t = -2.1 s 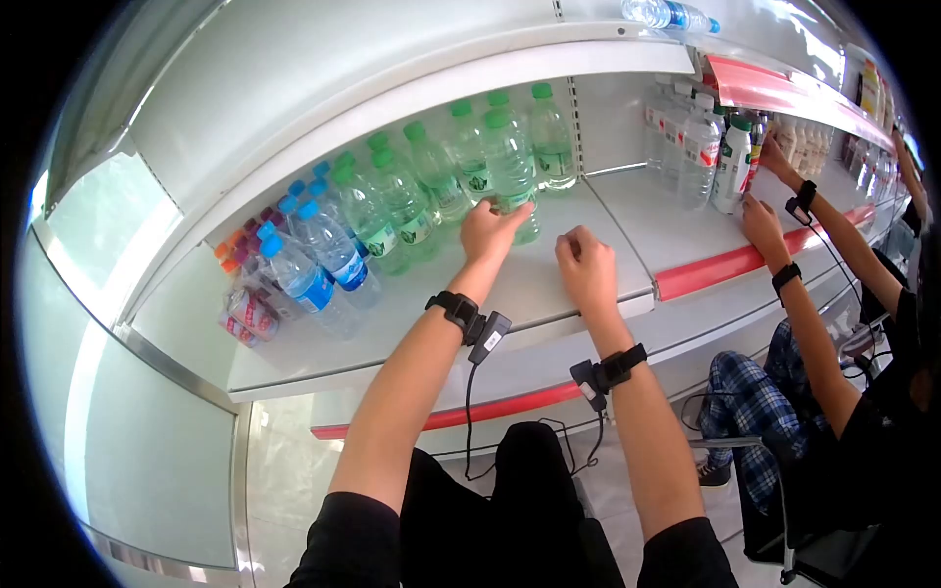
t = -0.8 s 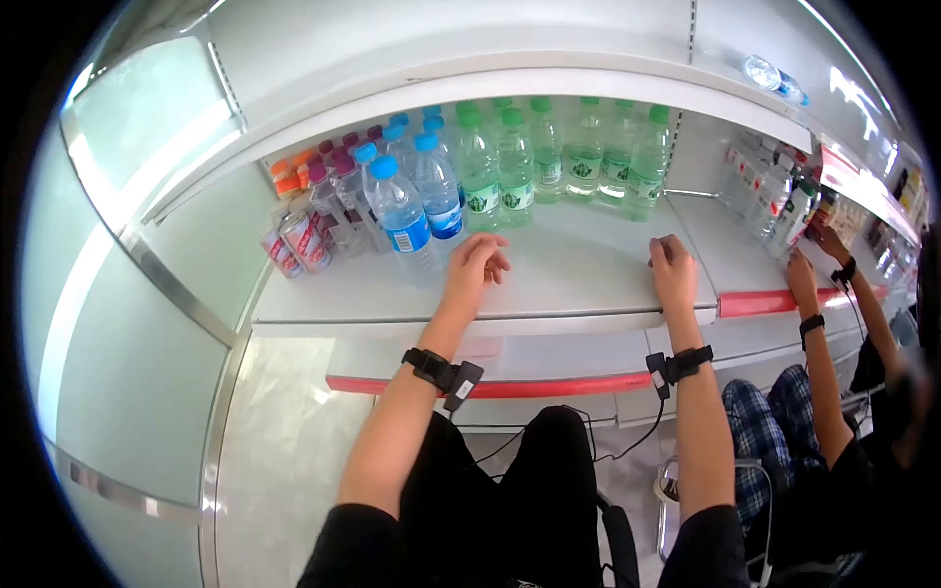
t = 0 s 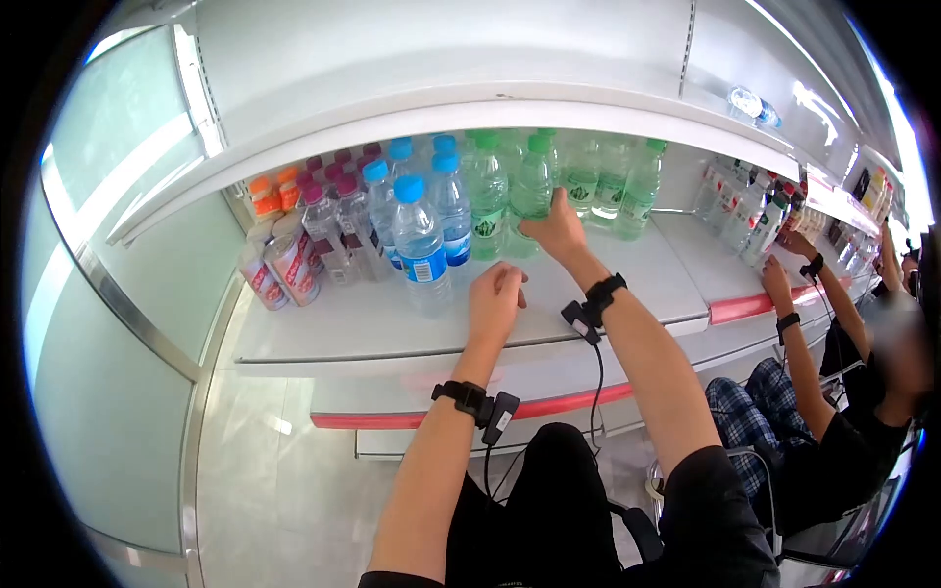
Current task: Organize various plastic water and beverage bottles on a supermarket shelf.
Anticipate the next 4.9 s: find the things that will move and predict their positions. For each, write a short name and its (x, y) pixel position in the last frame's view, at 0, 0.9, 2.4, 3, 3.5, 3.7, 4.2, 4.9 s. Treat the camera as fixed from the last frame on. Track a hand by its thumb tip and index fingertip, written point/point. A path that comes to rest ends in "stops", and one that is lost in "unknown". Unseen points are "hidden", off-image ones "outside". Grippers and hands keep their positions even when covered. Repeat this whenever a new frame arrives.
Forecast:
green water bottle: (531, 193) (609, 188) (636, 189) stops
green water bottle: (487, 197) (487, 197) (501, 206) (618, 220) (639, 212) (631, 209) stops
green water bottle: hidden hidden hidden (533, 172) (533, 172) (533, 172) (533, 172) (544, 188)
left hand: (517, 268)/(523, 281) (520, 263)/(526, 280) (520, 157)/(504, 126) (651, 177)/(640, 159) (657, 218)/(623, 183) (643, 243)/(613, 223) (632, 219)/(596, 215) (531, 139)/(518, 110)
right hand: (520, 222)/(554, 187) (596, 216)/(623, 197) (656, 259)/(669, 255) (662, 259)/(668, 258) (653, 261)/(656, 261) (655, 262)/(657, 263) (660, 259)/(660, 264) (663, 259)/(664, 266)

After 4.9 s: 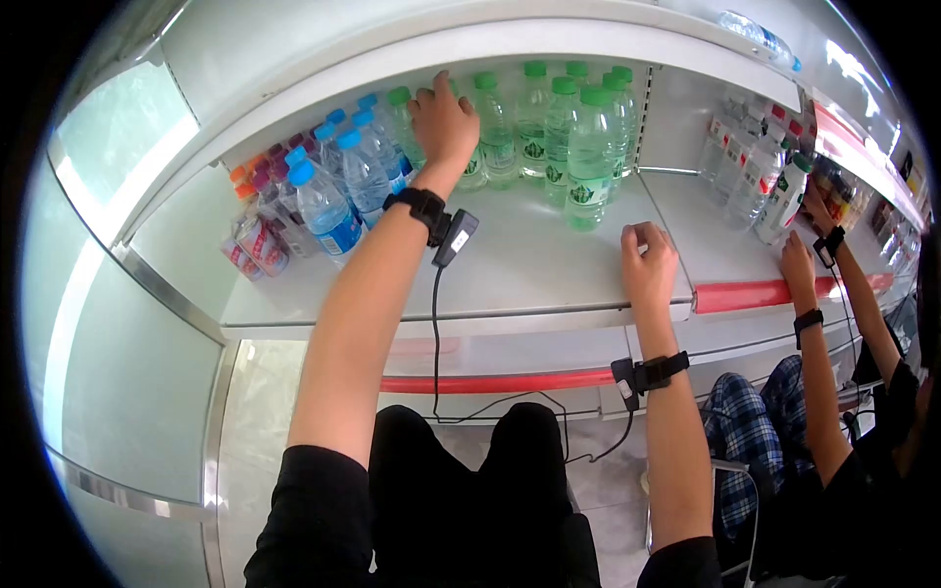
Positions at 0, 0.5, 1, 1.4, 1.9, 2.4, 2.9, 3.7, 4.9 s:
green water bottle: (463, 147) (499, 152) (519, 147) (521, 144) (519, 139) (510, 133) stops
green water bottle: (406, 125) (406, 125) (406, 125) (406, 125) (406, 125) (397, 116) (440, 155) (534, 163) (540, 154)
left hand: (462, 96)/(443, 68) (501, 96)/(485, 75) (535, 117)/(496, 77) (540, 189)/(504, 163) (533, 187)/(497, 159) (454, 103)/(440, 89) (447, 107)/(440, 94) (546, 205)/(516, 170) (399, 252)/(365, 228)

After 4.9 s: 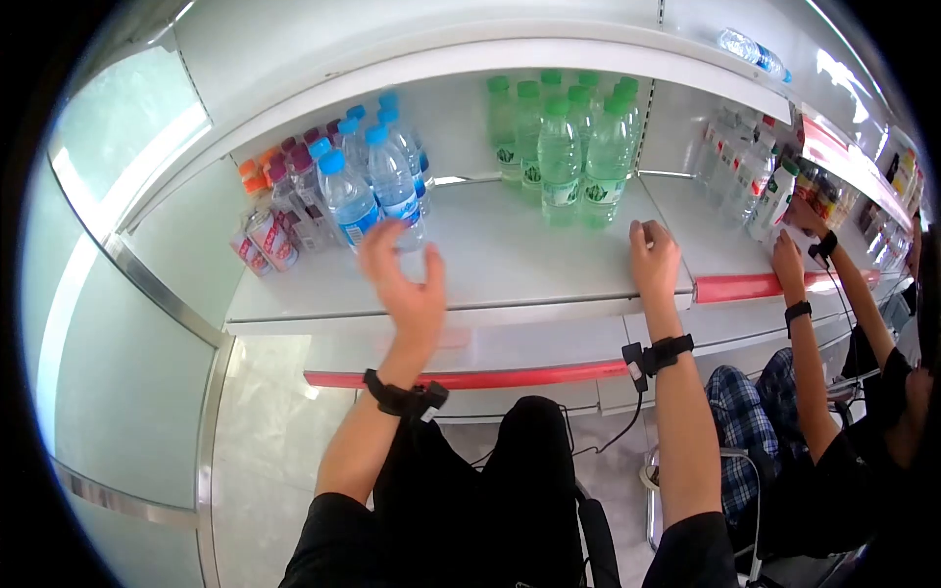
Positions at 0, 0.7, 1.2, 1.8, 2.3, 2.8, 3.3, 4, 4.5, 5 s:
large water bottle with bright blue label: (351, 204) (412, 220) (609, 185) (606, 175) (599, 179) stops
clear water bottle with blue cap: (394, 187) (394, 187) (394, 187) (394, 187) (394, 187) (394, 187) (406, 183) (443, 163) (435, 185) (459, 153)
left hand: (430, 242)/(399, 217) (456, 266)/(425, 236) (602, 242)/(571, 201) (596, 233)/(572, 191) (594, 235)/(573, 194) (525, 193)/(517, 162) (418, 154)/(377, 119) (451, 187)/(423, 158) (447, 198)/(416, 178) (475, 193)/(450, 184)
right hand: (636, 220)/(640, 231) (635, 221)/(640, 232) (628, 224)/(634, 227) (601, 245)/(621, 203) (592, 251)/(624, 188) (596, 247)/(627, 194) (599, 238)/(631, 199) (601, 234)/(629, 201) (605, 234)/(630, 203) (608, 234)/(627, 208)

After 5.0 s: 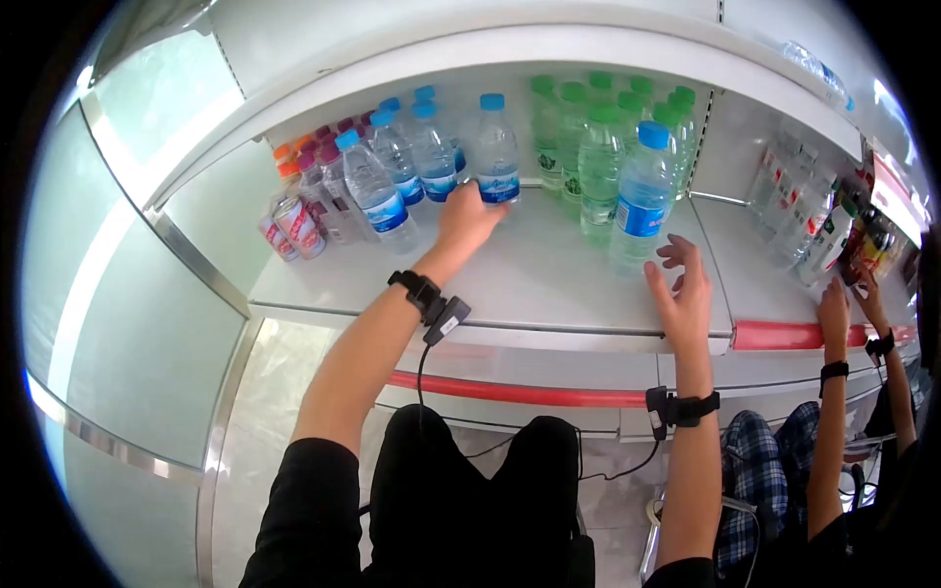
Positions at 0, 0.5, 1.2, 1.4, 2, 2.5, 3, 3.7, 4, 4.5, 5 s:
clear water bottle with blue cap: (496, 156) (516, 137) (485, 101) stops
clear water bottle with blue cap: (432, 154) (432, 154) (432, 154) (446, 153) (499, 157) (496, 158) (499, 157) (500, 151) (508, 141) (515, 153) (515, 153)
clear water bottle with blue cap: (376, 193) (376, 193) (376, 193) (376, 193) (376, 193) (376, 193) (376, 193) (376, 193) (376, 193) (376, 193) (402, 184)
left hand: (510, 199)/(485, 188) (528, 176)/(504, 165) (446, 153)/(409, 111) (467, 162)/(420, 117) (514, 173)/(486, 153) (514, 172)/(487, 153) (516, 171)/(489, 152) (519, 171)/(494, 153) (524, 173)/(491, 159) (392, 215)/(333, 203) (422, 229)/(398, 210)
right hand: (647, 262)/(671, 235) (653, 262)/(670, 241) (653, 258)/(666, 241) (655, 259)/(669, 243) (650, 264)/(664, 243) (649, 264)/(663, 246) (651, 263)/(665, 243) (656, 259)/(669, 243) (661, 258)/(669, 246) (667, 255)/(673, 252) (670, 255)/(674, 253)

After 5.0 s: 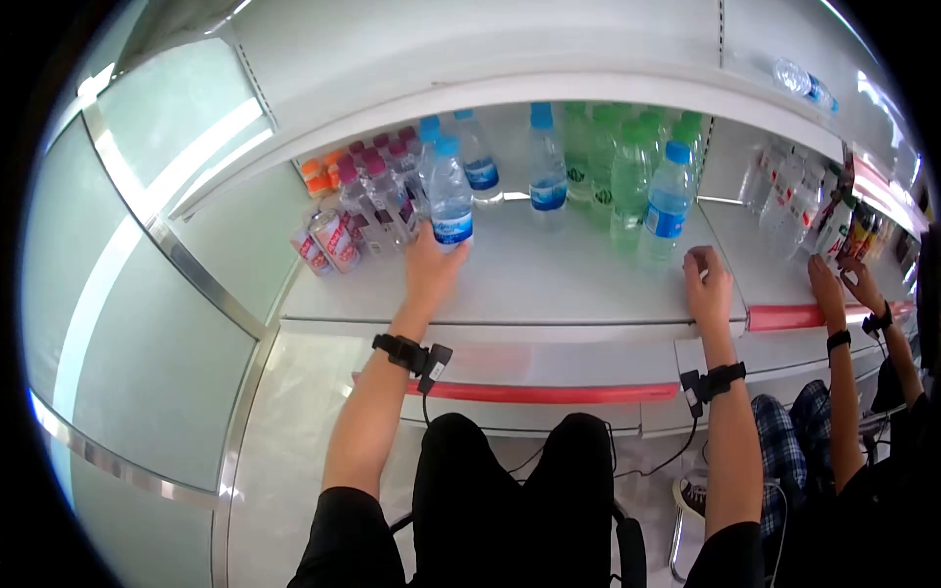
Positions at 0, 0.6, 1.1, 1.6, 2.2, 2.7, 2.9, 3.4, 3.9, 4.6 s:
clear water bottle with blue cap: (450, 197) (506, 202) (513, 171) (509, 153) (512, 155) (505, 146) stops
clear water bottle with blue cap: (429, 156) (429, 156) (429, 156) (429, 156) (429, 156) (429, 156) (429, 156) (429, 156) (440, 171) (517, 169)
left hand: (470, 239)/(444, 222) (484, 239)/(468, 210) (524, 212)/(495, 194) (522, 194)/(494, 184) (512, 191)/(507, 181) (545, 184)/(529, 175) (568, 186)/(534, 171) (573, 194)/(532, 178) (462, 192)/(413, 176) (529, 202)/(502, 184)

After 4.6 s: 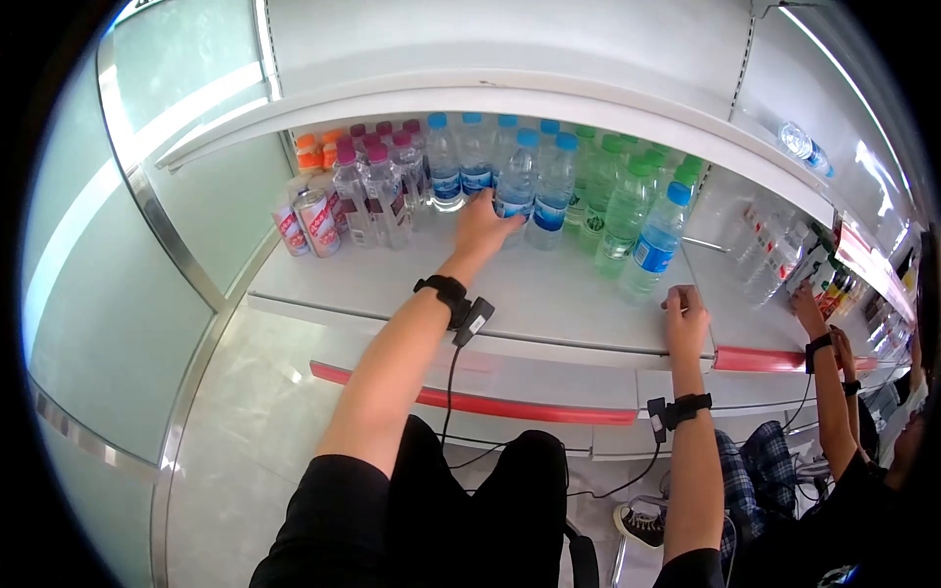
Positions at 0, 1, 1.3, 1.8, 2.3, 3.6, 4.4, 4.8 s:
clear water bottle with blue cap: (443, 163) (443, 163) (443, 163) (443, 163) (443, 163) (444, 191) (520, 223) (520, 226)
clear water bottle with blue cap: (475, 156) (475, 156) (475, 156) (475, 156) (475, 156) (482, 188) (581, 227) (568, 224)
left hand: (523, 215)/(498, 192) (528, 233)/(480, 189) (558, 221)/(484, 183) (553, 220)/(489, 174) (529, 204)/(472, 166) (486, 143)/(463, 137) (590, 169)/(573, 161) (574, 191)/(537, 143)

